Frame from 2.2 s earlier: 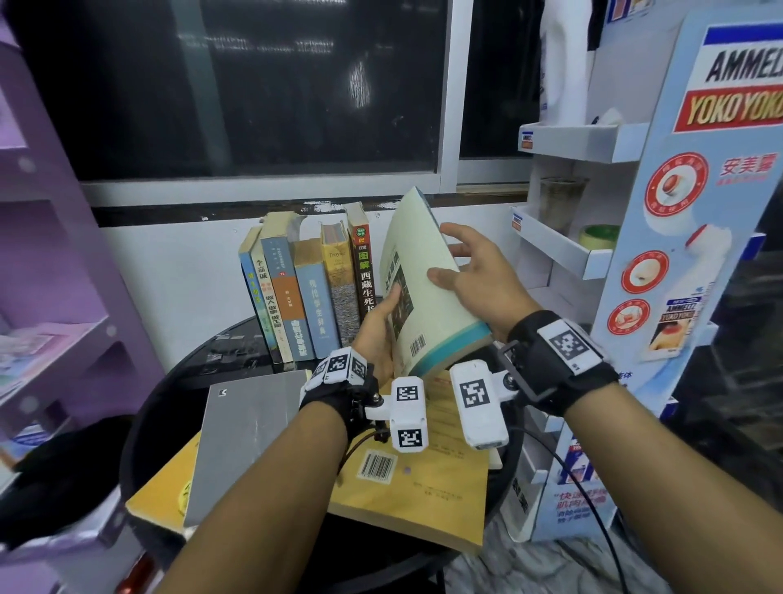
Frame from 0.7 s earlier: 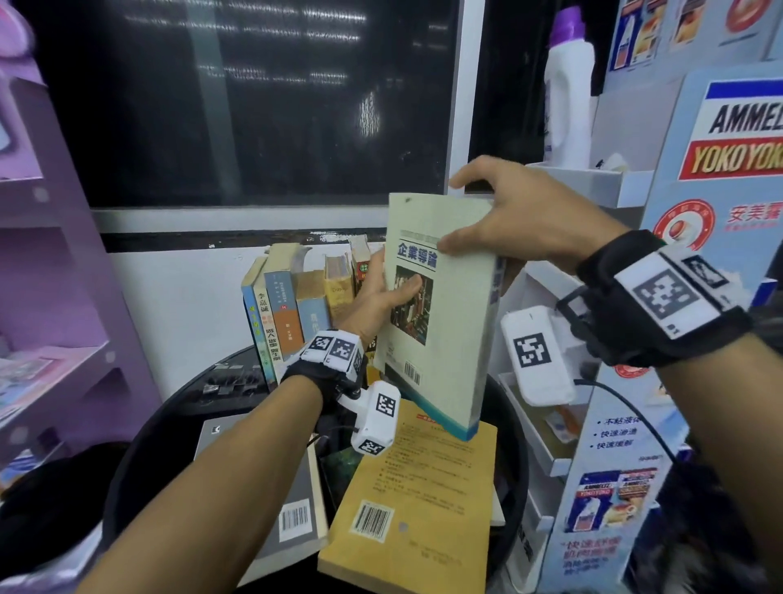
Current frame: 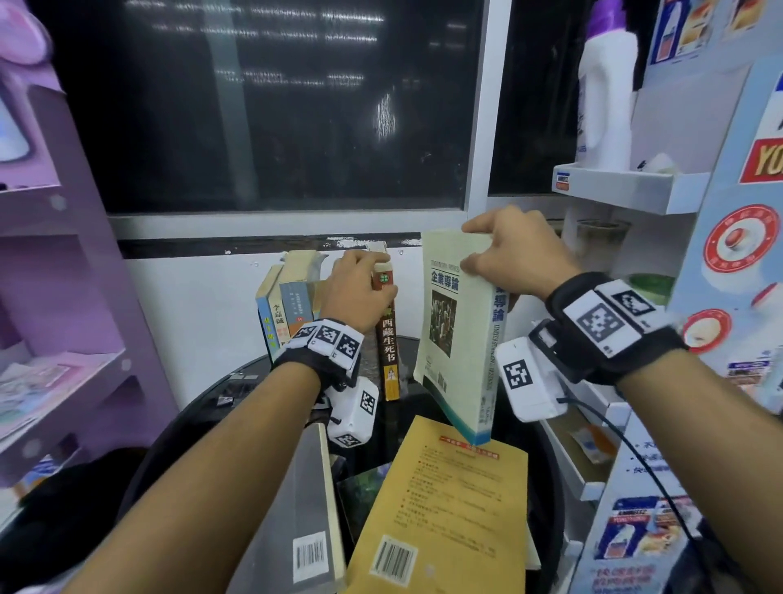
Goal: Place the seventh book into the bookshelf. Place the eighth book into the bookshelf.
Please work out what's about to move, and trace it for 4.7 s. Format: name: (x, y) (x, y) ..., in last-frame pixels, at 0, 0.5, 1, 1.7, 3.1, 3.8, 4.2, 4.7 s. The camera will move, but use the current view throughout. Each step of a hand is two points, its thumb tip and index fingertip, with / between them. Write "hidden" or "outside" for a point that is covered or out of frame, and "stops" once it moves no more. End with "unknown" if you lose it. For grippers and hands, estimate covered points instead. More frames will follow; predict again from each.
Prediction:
pale green book with teal trim: (461, 333) (415, 303) (393, 310) (392, 319) (390, 319) (393, 322) (376, 341) (376, 341)
left hand: (393, 281)/(386, 253) (395, 275)/(381, 249) (393, 278)/(381, 253) (392, 280)/(381, 254) (394, 284)/(379, 252) (387, 293)/(378, 260) (355, 325)/(341, 281) (278, 411)/(261, 371)
right hand: (462, 257)/(463, 223) (423, 255)/(426, 225) (401, 270)/(402, 242) (395, 281)/(396, 254) (394, 322)/(389, 264) (387, 321)/(405, 262) (380, 339)/(400, 296) (295, 429)/(324, 387)

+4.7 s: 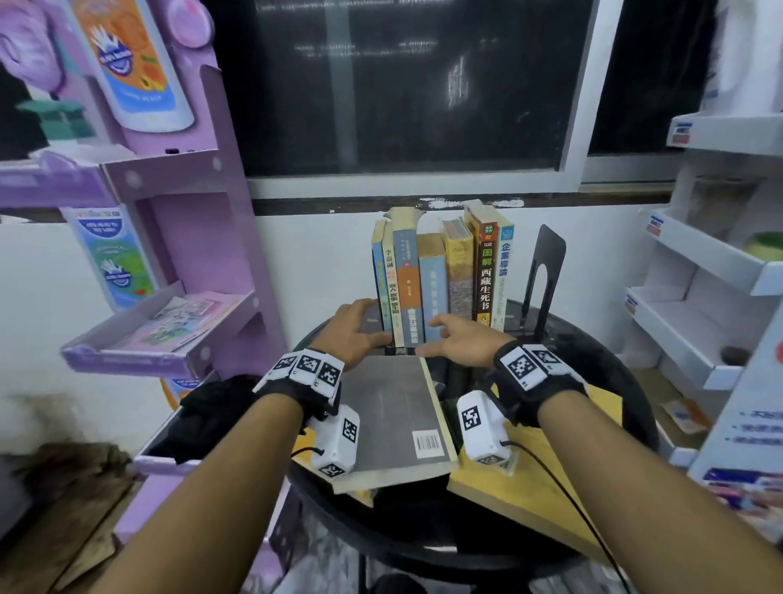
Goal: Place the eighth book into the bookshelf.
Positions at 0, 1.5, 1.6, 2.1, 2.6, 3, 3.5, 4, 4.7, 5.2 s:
grey book: (389, 414) (375, 389) (371, 379) (374, 340) (399, 337) (473, 326) (552, 307) (554, 284) (526, 274) (516, 289)
left hand: (395, 335)/(377, 305) (370, 370)/(336, 314) (366, 355)/(328, 301) (360, 324)/(348, 294) (396, 311)/(390, 276) (465, 296)/(458, 262) (507, 252)/(495, 222) (515, 236)/(506, 200) (512, 237)/(509, 219) (506, 239)/(505, 217)
right hand: (412, 348)/(430, 322) (376, 374)/(417, 303) (372, 364)/(411, 292) (372, 321)/(413, 249) (403, 295)/(396, 253) (484, 268)/(468, 230) (569, 249)/(559, 218) (571, 234)/(559, 215) (528, 236)/(532, 214) (512, 248)/(513, 227)

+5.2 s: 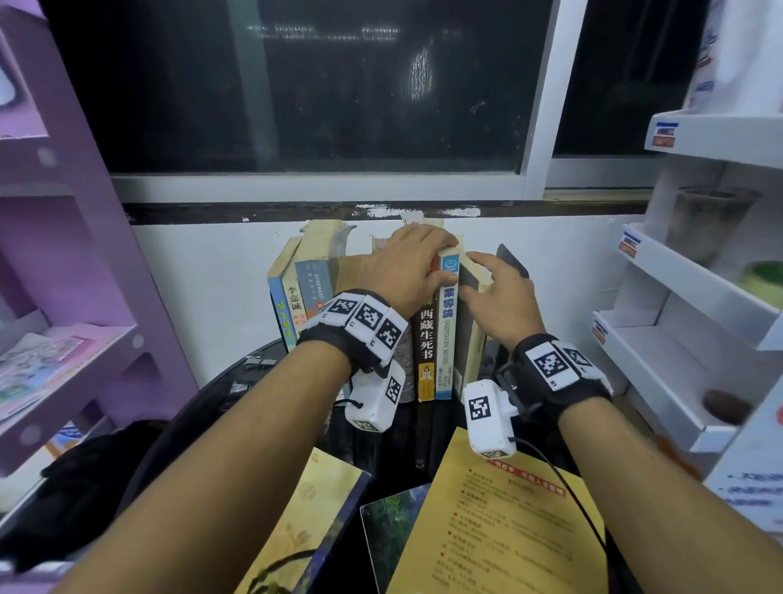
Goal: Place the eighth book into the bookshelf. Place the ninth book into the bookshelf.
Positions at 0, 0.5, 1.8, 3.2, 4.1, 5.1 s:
yellow book with red headline and barcode: (502, 527) (502, 527) (502, 527) (502, 527) (502, 527) (485, 538)
left hand: (453, 270)/(452, 240) (460, 279)/(452, 241) (459, 283)/(445, 246) (462, 308)/(455, 251) (481, 469)/(440, 413) (472, 559)/(454, 444)
right hand: (461, 281)/(463, 252) (456, 335)/(457, 257) (448, 334)/(445, 257) (461, 339)/(472, 276) (507, 456)/(524, 440) (512, 511)/(564, 476)

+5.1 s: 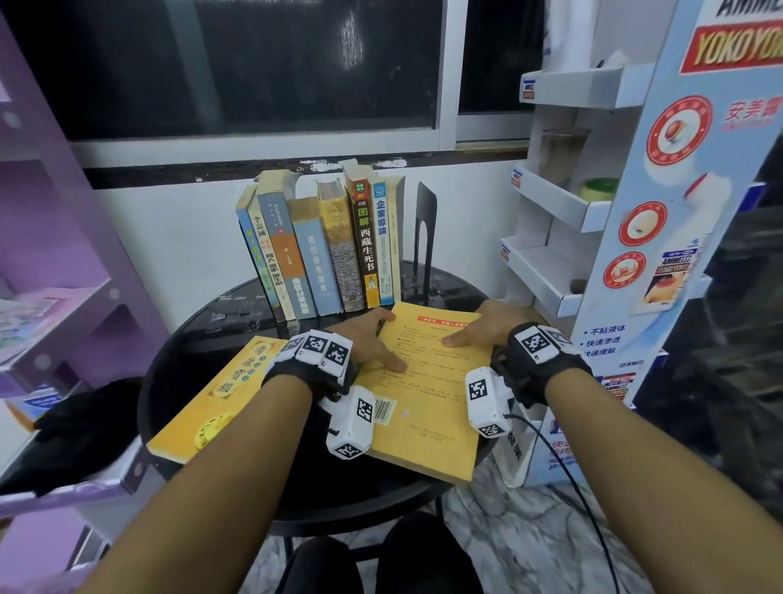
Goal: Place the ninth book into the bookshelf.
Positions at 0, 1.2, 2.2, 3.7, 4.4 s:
yellow book with red headline and barcode: (422, 387) (389, 290) (362, 299) (438, 240) (419, 232)
left hand: (406, 373)/(393, 321) (366, 245)/(344, 233) (342, 245)/(340, 217) (396, 194)/(388, 164) (394, 205)/(392, 190)
right hand: (430, 343)/(468, 329) (393, 228)/(414, 181) (371, 240)/(357, 178) (442, 183)/(441, 150) (418, 184)/(418, 154)

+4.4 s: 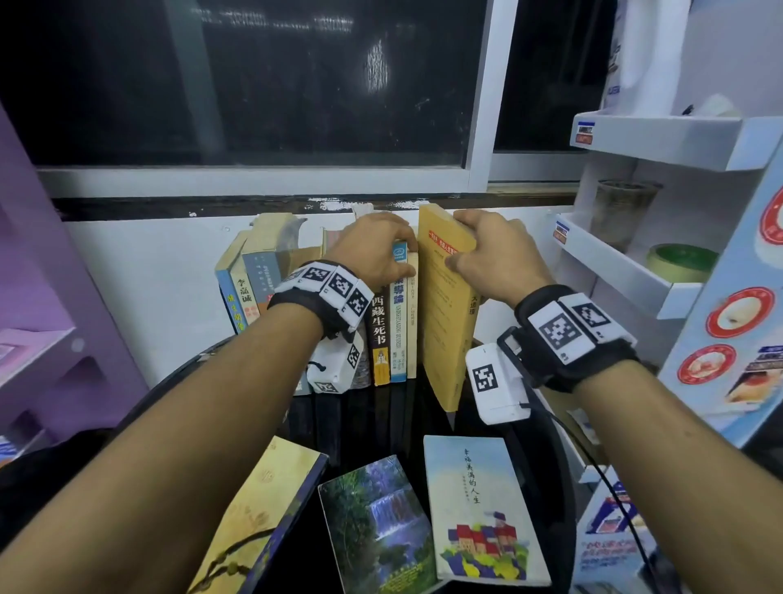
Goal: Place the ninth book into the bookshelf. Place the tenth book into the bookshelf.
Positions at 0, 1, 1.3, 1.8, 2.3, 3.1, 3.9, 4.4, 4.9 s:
yellow book with red headline and barcode: (445, 309) (422, 299) (421, 298) (416, 299) (415, 299) (416, 298) (426, 314) stops
small light blue book with colorful houses: (483, 509) (483, 509) (483, 509) (483, 509) (483, 509) (483, 509) (483, 509) (483, 509) (469, 488)
left hand: (416, 270)/(414, 250) (416, 267)/(407, 254) (415, 266)/(406, 254) (416, 267)/(403, 253) (416, 266)/(403, 255) (417, 263)/(405, 252) (411, 290)/(414, 253) (442, 397)/(430, 346) (455, 478)/(427, 419)
right hand: (449, 252)/(450, 211) (413, 246)/(419, 214) (414, 290)/(413, 217) (412, 299)/(408, 222) (411, 297)/(406, 220) (409, 295)/(416, 217) (427, 325)/(429, 271) (446, 416)/(456, 379) (469, 479)/(499, 447)

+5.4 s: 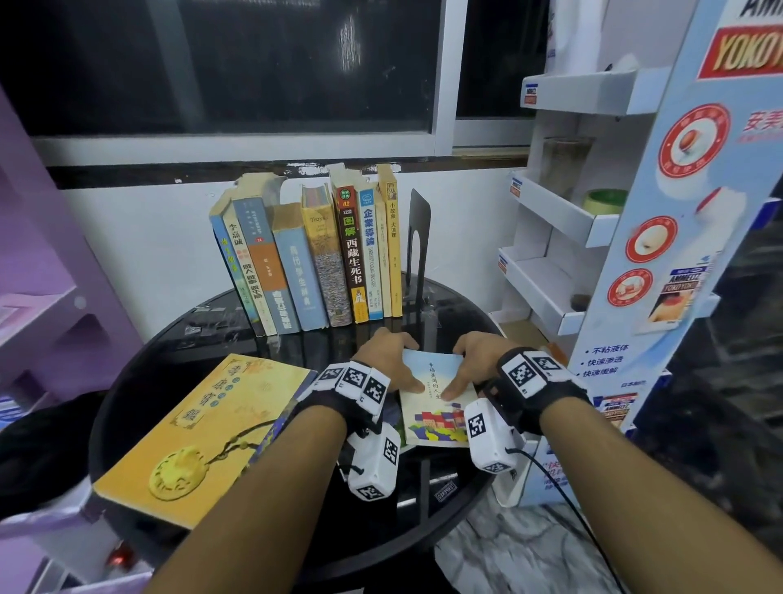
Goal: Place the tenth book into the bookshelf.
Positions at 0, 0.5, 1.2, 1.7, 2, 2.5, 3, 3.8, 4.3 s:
small light blue book with colorful houses: (437, 399) (438, 387) (424, 329) (434, 302) (431, 283) (415, 273) (407, 267) stops
left hand: (419, 388)/(413, 347) (422, 375)/(422, 345) (411, 306)/(409, 271) (397, 233)/(396, 204) (405, 210)/(405, 180) (395, 218)/(391, 174) stops
right hand: (444, 398)/(459, 364) (457, 370)/(454, 353) (440, 293)/(427, 271) (444, 267)/(434, 246) (443, 252)/(431, 232) (418, 253)/(413, 226) (403, 250)/(397, 218) (398, 270)/(391, 228) (400, 269)/(398, 227)

